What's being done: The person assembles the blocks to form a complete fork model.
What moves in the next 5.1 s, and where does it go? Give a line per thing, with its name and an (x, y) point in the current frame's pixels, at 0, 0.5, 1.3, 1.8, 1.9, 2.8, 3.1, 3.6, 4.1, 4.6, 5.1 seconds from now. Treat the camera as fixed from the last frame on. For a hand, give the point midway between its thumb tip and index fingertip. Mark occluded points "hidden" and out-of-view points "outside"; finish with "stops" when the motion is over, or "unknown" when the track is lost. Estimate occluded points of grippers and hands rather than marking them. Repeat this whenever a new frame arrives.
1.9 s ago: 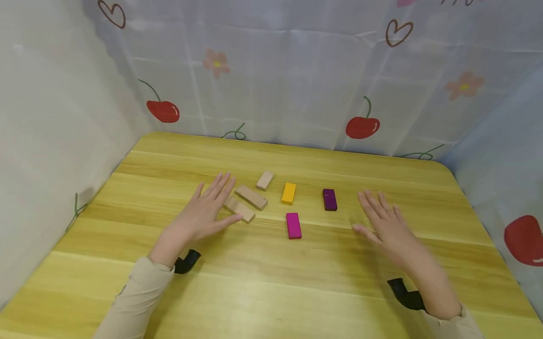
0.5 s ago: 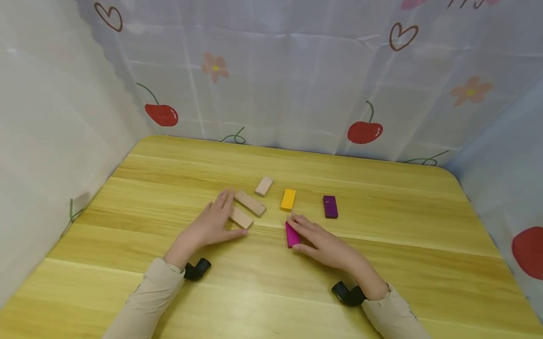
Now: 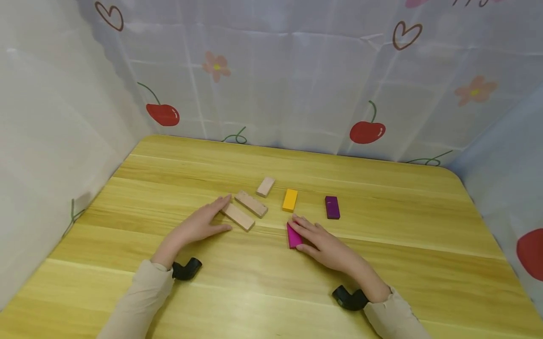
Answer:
long pale wooden block: (238, 217) (238, 216) (242, 214) (247, 213) (251, 216) (268, 249) (268, 252) stops
left hand: (233, 210) (232, 209) (233, 210) (240, 198) (244, 200) (274, 229) (275, 232) (276, 239) (278, 244) stops

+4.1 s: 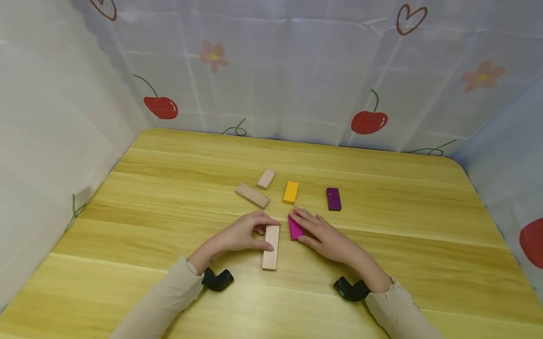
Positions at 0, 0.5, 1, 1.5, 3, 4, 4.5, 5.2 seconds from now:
long darker wooden block: (253, 196) (253, 196) (253, 196) (253, 196) (253, 196) (256, 199) (261, 202) (277, 217)
left hand: (279, 237) (280, 240) (279, 240) (271, 219) (245, 189) (246, 196) (251, 199) (268, 213)
right hand: (296, 227) (296, 227) (296, 224) (279, 237) (269, 257) unknown

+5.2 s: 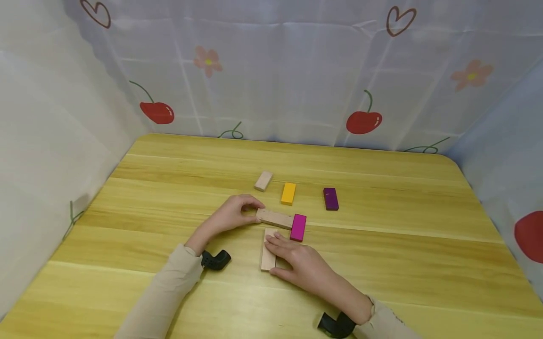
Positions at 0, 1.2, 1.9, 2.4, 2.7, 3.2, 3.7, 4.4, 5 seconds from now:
short pale wooden block: (264, 180) (264, 180) (264, 180) (264, 180) (264, 180) (264, 180) (264, 180) (262, 181) (251, 213)
left hand: (265, 215) (266, 223) (265, 222) (265, 222) (265, 222) (261, 202) (264, 176) (268, 181) (255, 211)

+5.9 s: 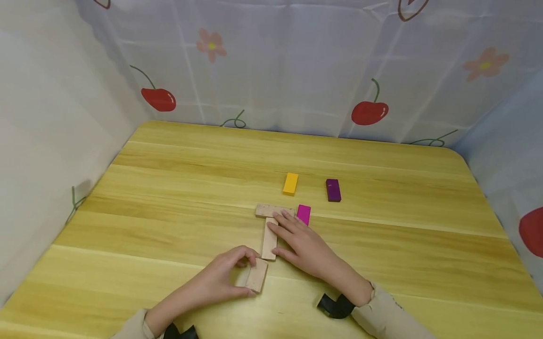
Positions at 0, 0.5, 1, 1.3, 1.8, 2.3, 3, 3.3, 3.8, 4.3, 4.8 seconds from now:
long pale wooden block: (270, 239) (270, 239) (270, 239) (270, 237) (271, 234) (272, 231) stops
short pale wooden block: (257, 275) (260, 275) (265, 276) (266, 274) (268, 270) (269, 267) stops
left hand: (258, 279) (262, 271) (268, 270) (269, 269) (270, 266) (271, 262) (273, 259) (273, 258) (262, 248) (275, 239) (279, 241)

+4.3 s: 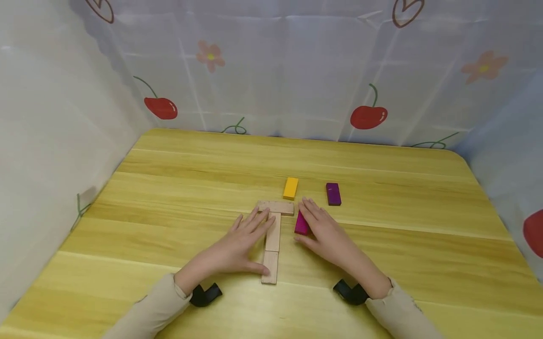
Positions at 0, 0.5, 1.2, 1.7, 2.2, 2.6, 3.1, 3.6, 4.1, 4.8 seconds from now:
right hand: (298, 221) (306, 217) (296, 188) (292, 188) (296, 188) (297, 191) (297, 192) (296, 194) (307, 199) (302, 221)

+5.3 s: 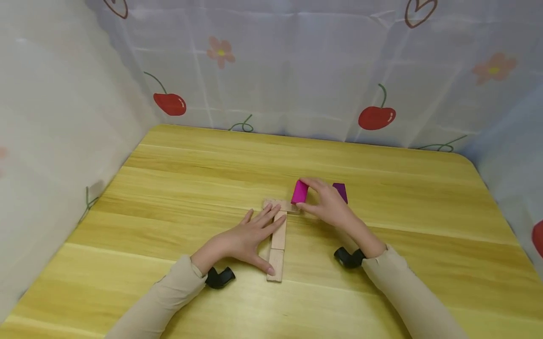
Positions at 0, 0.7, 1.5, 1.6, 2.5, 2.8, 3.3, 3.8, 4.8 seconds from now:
magenta block: (300, 192) (283, 186) (283, 190) stops
dark purple block: (341, 193) (341, 193) (341, 193) (341, 193) (341, 193) (340, 193) (341, 193) (326, 174) (266, 177)
right hand: (301, 193) (284, 184) (284, 186) (284, 186) (341, 191) (341, 193) (342, 192) (327, 175) (267, 177)

